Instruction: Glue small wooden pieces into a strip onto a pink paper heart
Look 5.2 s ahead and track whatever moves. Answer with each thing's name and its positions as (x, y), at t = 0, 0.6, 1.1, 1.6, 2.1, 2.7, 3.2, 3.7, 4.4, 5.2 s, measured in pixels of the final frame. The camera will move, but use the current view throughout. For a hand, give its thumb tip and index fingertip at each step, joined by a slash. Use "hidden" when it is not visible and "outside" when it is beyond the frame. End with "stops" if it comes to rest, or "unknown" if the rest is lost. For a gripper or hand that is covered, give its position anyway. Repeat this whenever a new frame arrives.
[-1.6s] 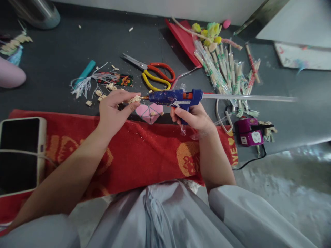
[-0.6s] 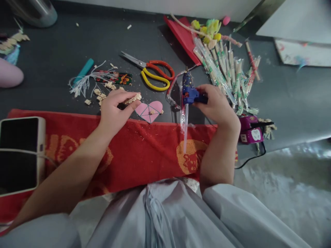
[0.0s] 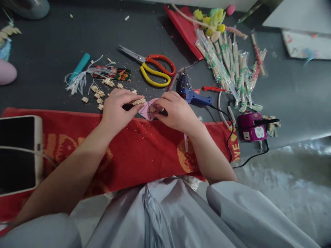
strip of glued wooden pieces: (139, 101) (142, 105) (143, 106) (143, 107) (143, 107) (144, 107) (143, 107) (142, 105) (145, 103) (143, 108)
small wooden piece: (153, 110) (151, 106) (151, 106) (151, 107) (150, 107) hidden hidden (152, 104) (154, 101) hidden
left hand: (145, 104)/(143, 97) (146, 107)/(146, 103) (147, 109)/(147, 105) (147, 110)/(148, 106) (146, 110)/(149, 107) (146, 107)/(149, 106) (146, 107)/(148, 107) (144, 108)/(146, 97) (141, 107)/(144, 99) (147, 107)/(146, 107)
right hand: (155, 112)/(153, 111) (155, 106)/(152, 109) (154, 106)/(150, 110) (153, 107)/(151, 110) (152, 106)/(150, 110) (151, 107)/(150, 107) (151, 106)/(149, 107) (153, 105)/(150, 105) (154, 104)/(153, 102) (150, 107)/(148, 106)

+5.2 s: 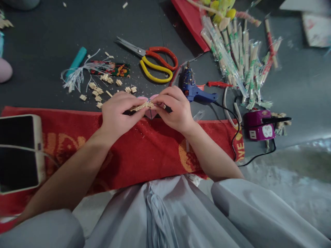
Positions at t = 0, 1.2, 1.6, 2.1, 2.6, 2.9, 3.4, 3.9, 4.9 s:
left hand: (147, 105)/(147, 105) (148, 106)/(146, 105) (148, 108)/(145, 109) (149, 108)/(146, 105) (150, 108)/(150, 106) (149, 108)/(149, 105) (148, 107)/(150, 105) (152, 114)/(151, 112) (149, 107)/(149, 101)
right hand: (150, 105)/(148, 103) (151, 110)/(149, 104) (153, 111)/(149, 105) (152, 115)/(149, 102) (150, 116)/(146, 105) (150, 114)/(149, 105) (160, 96)/(156, 98) (152, 107)/(154, 111) (150, 110)/(150, 105)

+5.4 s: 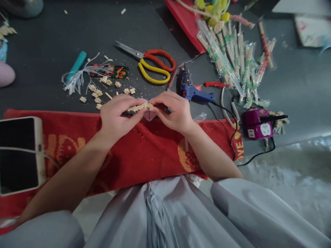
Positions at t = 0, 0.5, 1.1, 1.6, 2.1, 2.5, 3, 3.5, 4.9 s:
left hand: (146, 105)/(147, 103) (146, 107)/(147, 106) (144, 106)/(146, 105) (148, 108)/(147, 106) (149, 110)/(149, 109) (149, 112)/(149, 110) (146, 107)/(148, 108) (147, 109)/(147, 108) (148, 112)/(148, 112)
right hand: (148, 112)/(147, 107) (150, 110)/(148, 107) (152, 106)/(142, 103) (151, 117)/(151, 103) (151, 112)/(149, 107) (151, 113)/(151, 111) (153, 110)/(158, 109) (156, 107)/(159, 107) (157, 112)/(153, 113)

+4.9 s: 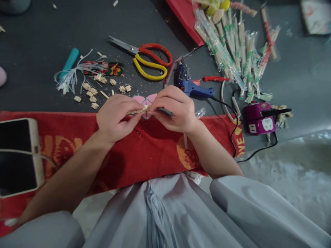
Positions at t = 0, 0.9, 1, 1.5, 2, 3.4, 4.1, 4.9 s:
strip of glued wooden pieces: (139, 111) (132, 108) (132, 108) (140, 108) (139, 106) (138, 106) (141, 103) (145, 103)
left hand: (144, 110)/(144, 110) (135, 105)/(134, 111) (136, 106)/(134, 110) (143, 108)/(142, 106) (146, 107)/(142, 105) (145, 106)/(143, 104) (145, 107)/(140, 100) (137, 106)/(137, 103)
right hand: (152, 110)/(149, 111) (160, 98)/(159, 104) (163, 96)/(158, 102) (157, 94)/(165, 105) (153, 97)/(154, 97) (156, 92)/(158, 97) (150, 104)/(147, 102) (157, 103)/(151, 103)

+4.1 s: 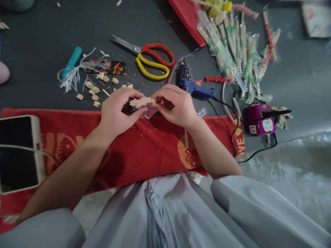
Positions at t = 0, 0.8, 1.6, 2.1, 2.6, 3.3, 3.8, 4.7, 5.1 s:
left hand: (146, 106)/(143, 99) (139, 105)/(139, 103) (138, 108)/(136, 103) (139, 107)/(137, 102) (138, 105)/(137, 103) stops
right hand: (152, 104)/(149, 101) (158, 103)/(153, 102) (160, 106)/(151, 105) (159, 117)/(143, 106) (161, 114)/(147, 103) (164, 109)/(154, 98) (165, 107)/(155, 98) stops

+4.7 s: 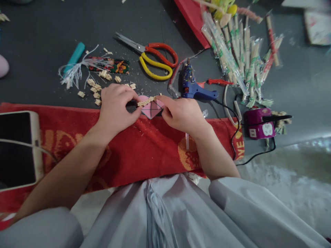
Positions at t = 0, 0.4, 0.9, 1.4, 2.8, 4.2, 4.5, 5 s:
left hand: (139, 104)/(139, 105) (139, 104)/(138, 104) (139, 104)/(138, 103) (138, 105)/(138, 104) (138, 105)/(138, 104) (139, 104)/(140, 103) (120, 97)/(121, 86) (93, 76)/(95, 71)
right hand: (167, 107)/(157, 99) (166, 107)/(157, 100) (165, 107)/(157, 101) (165, 107)/(157, 101) (164, 108)/(155, 99) (167, 102)/(167, 107) (164, 100)/(167, 107) (161, 106)/(162, 109)

